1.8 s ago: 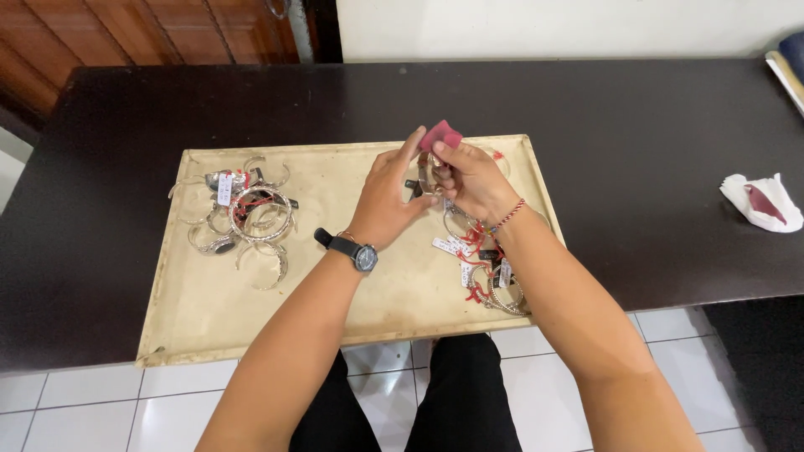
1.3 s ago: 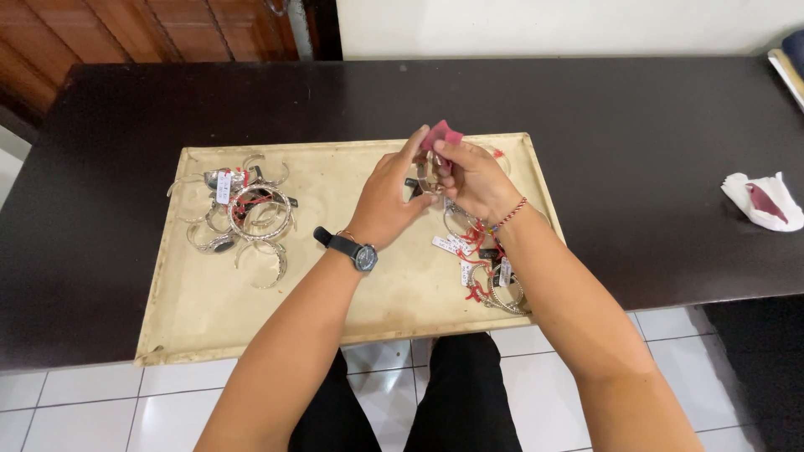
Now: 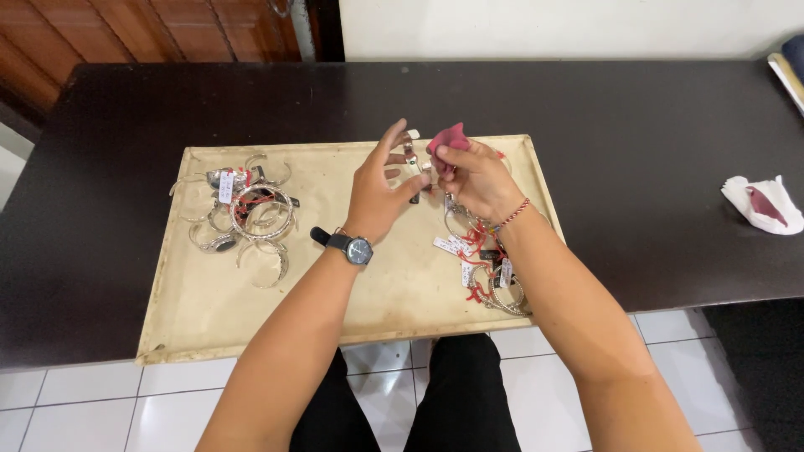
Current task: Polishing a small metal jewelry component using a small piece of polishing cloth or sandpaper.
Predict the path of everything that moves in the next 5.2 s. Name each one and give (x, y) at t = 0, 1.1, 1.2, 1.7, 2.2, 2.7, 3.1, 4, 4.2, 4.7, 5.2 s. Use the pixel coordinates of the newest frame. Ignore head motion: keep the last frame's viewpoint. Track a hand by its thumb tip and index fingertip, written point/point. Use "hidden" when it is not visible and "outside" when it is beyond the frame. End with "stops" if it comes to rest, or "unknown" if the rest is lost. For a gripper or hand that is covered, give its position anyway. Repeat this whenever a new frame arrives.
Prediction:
silver cuff bracelet with tag: (415, 158) (404, 161) (402, 161) (398, 164) (386, 168) (387, 171) (380, 174) (397, 178) (394, 179) (392, 179) (401, 168)
small maroon polishing cloth: (448, 142) (425, 169) (425, 170) (427, 174) (422, 181) (415, 192) (414, 194) (422, 174) (421, 182) (419, 183) (426, 179)
left hand: (431, 176)/(401, 121) (398, 152)/(402, 144) (392, 147)/(398, 143) (387, 143)/(406, 149) (365, 138)/(406, 153) (372, 140)/(413, 159) (369, 147)/(399, 159) (388, 148)/(402, 171) (385, 147)/(396, 175) (385, 148)/(404, 173) (391, 145)/(413, 150)
right hand: (435, 149)/(449, 153) (412, 174)/(415, 171) (407, 178)/(408, 171) (404, 189)/(403, 177) (406, 188)/(405, 177) (405, 193)/(411, 182) (400, 194)/(408, 185) (410, 176)/(419, 180) (412, 183)/(417, 179) (409, 183)/(417, 183) (411, 176)/(418, 176)

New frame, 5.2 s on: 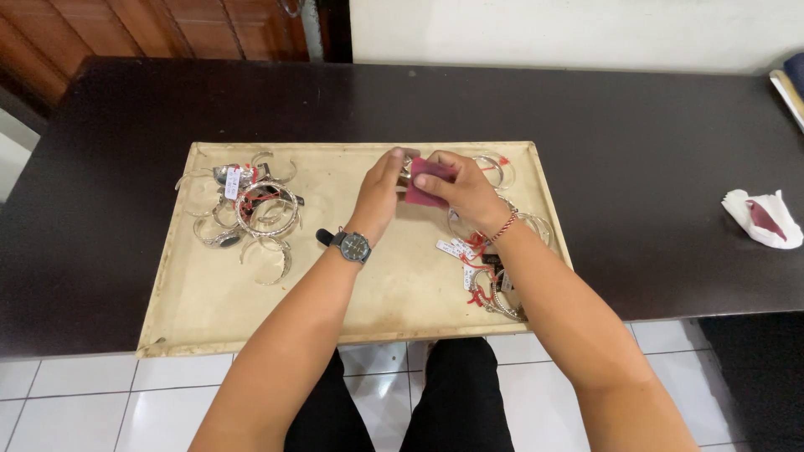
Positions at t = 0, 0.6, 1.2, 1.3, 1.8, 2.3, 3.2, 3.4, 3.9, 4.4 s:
left hand: (396, 146)/(418, 152) (401, 148)/(419, 157) (393, 142)/(415, 161) (388, 144)/(415, 159) (400, 147)/(408, 153) (413, 154)/(408, 152) (404, 151)/(412, 148) (408, 148)/(409, 145) (401, 152)/(399, 145) (405, 153)/(407, 147)
right hand: (415, 178)/(422, 178) (417, 169)/(425, 175) (413, 182)/(416, 175) (422, 172)/(429, 158) (442, 179)/(423, 162) (417, 174)/(422, 161) (422, 165)/(432, 170) (422, 164)/(432, 163) (442, 179)/(420, 157) (420, 165)/(416, 170)

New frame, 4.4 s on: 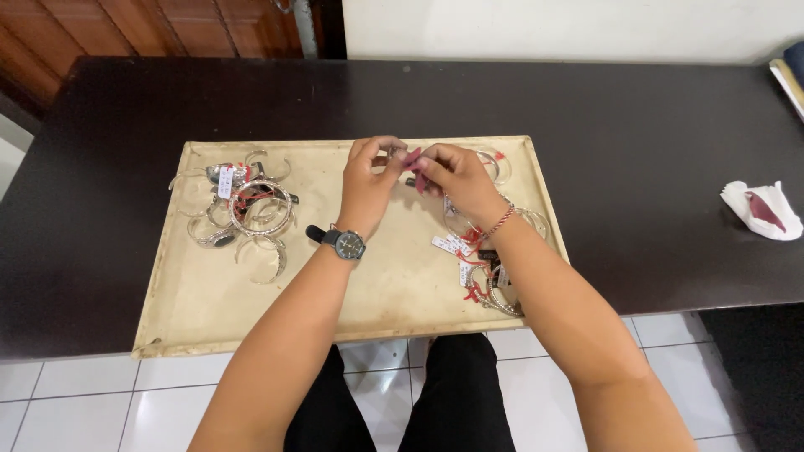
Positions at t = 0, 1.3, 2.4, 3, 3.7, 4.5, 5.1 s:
silver cuff bracelet with tag: (397, 154) (403, 152) (397, 156) (398, 155) (395, 159) (401, 161) (413, 171)
left hand: (401, 150)/(402, 144) (410, 156)/(407, 136) (395, 145)/(402, 136) (393, 143)/(401, 141) (395, 149)/(413, 144) (395, 151)/(410, 149) (400, 151)/(418, 159)
right hand: (416, 162)/(412, 167) (424, 154)/(426, 162) (416, 168)/(421, 169) (420, 165)/(424, 165) (428, 157)/(435, 168) (424, 156)/(431, 161) (437, 151)/(440, 160)

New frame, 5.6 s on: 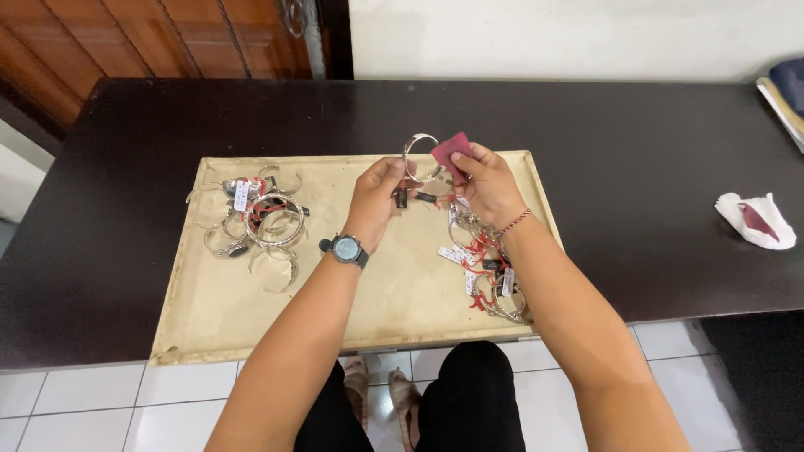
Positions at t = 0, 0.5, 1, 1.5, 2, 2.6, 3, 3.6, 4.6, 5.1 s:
silver cuff bracelet with tag: (422, 158) (421, 162) (430, 178) (416, 159) (420, 165) (433, 174) (436, 171) (432, 173) stops
small maroon polishing cloth: (452, 156) (434, 182) (444, 167) (430, 184) (445, 173) stops
left hand: (402, 164)/(412, 168) (414, 176)/(421, 164) (424, 181)/(426, 160) (409, 176)/(415, 165) (415, 171)/(419, 175) (434, 180)/(431, 185) (439, 181)/(433, 188) (445, 185)/(431, 152) (447, 190)/(432, 159) (455, 194)/(434, 157)
right hand: (451, 156)/(455, 154) (422, 181)/(427, 171) (438, 163)/(441, 162) (420, 177)/(426, 178) (437, 168)/(445, 164) (444, 175)/(443, 171) (445, 171)/(448, 173) (440, 176)/(441, 169) (435, 172)/(445, 165) (438, 168)/(449, 163)

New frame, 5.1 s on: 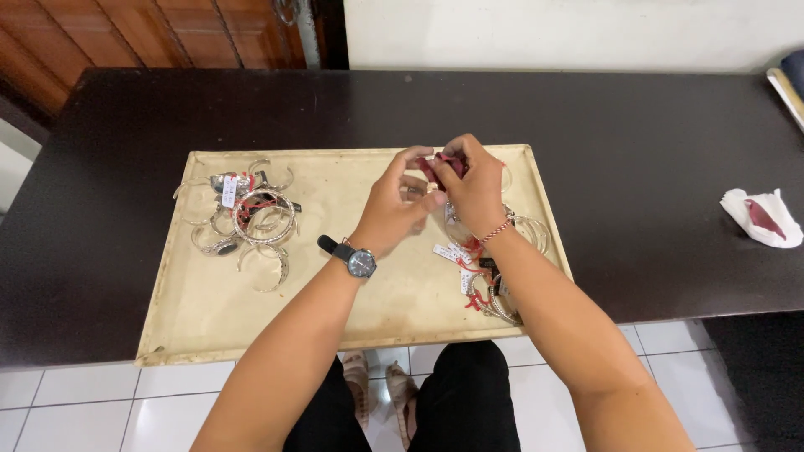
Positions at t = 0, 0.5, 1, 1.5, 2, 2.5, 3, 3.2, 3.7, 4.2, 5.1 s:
small maroon polishing cloth: (445, 168) (431, 172) (448, 168) (425, 183) (446, 168) (439, 171) (444, 169) (443, 171) (432, 184) (428, 178) (431, 185)
left hand: (450, 191)/(429, 152) (450, 199)/(427, 149) (432, 173)/(430, 163) (433, 195)/(433, 151) (445, 206)/(435, 154) (444, 199)/(426, 160) (434, 181)/(425, 163) (447, 200)/(429, 149) (444, 204)/(434, 156) (440, 199)/(429, 149) (436, 202)/(436, 160)
right hand: (434, 163)/(445, 158) (428, 169)/(435, 170) (429, 163)/(441, 160) (418, 176)/(421, 178) (441, 163)/(446, 158) (431, 175)/(438, 171) (429, 168)/(438, 161) (435, 163)/(442, 161) (425, 175)/(435, 170) (415, 184)/(421, 177) (431, 169)/(439, 168)

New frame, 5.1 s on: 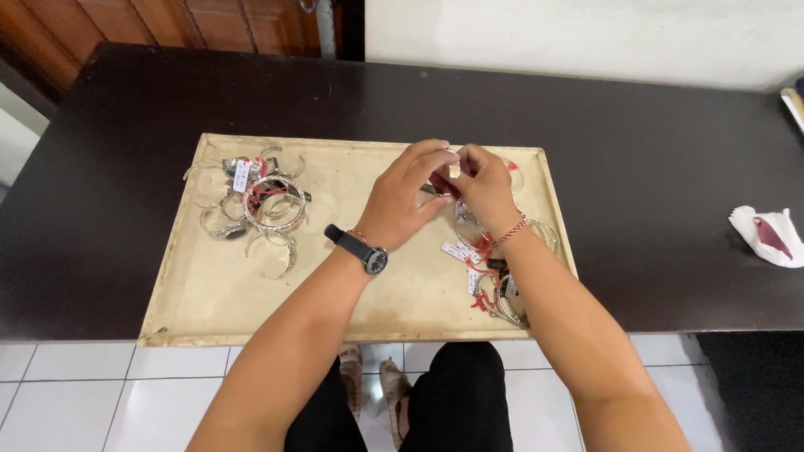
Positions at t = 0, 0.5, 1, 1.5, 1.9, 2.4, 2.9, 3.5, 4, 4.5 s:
silver cuff bracelet with tag: (451, 172) (449, 167) (459, 170) (458, 171) (454, 166) (411, 147) (422, 158) (412, 177) stops
small maroon polishing cloth: (443, 183) (451, 184) (456, 193) (454, 190) (452, 183) (461, 156) (446, 171) (434, 180) stops
left hand: (450, 200)/(454, 158) (446, 198)/(456, 146) (441, 196)/(467, 157) (442, 197)/(463, 155) (449, 198)/(454, 146) (433, 164)/(400, 124) (428, 159)/(422, 138) (415, 158)/(421, 155) stops
right hand: (444, 167)/(452, 167) (439, 169)/(441, 177) (444, 173)/(446, 171) (448, 175)/(446, 169) (441, 162)/(442, 168) (456, 152)/(458, 154) (440, 163)/(446, 176) (424, 187)/(433, 180) stops

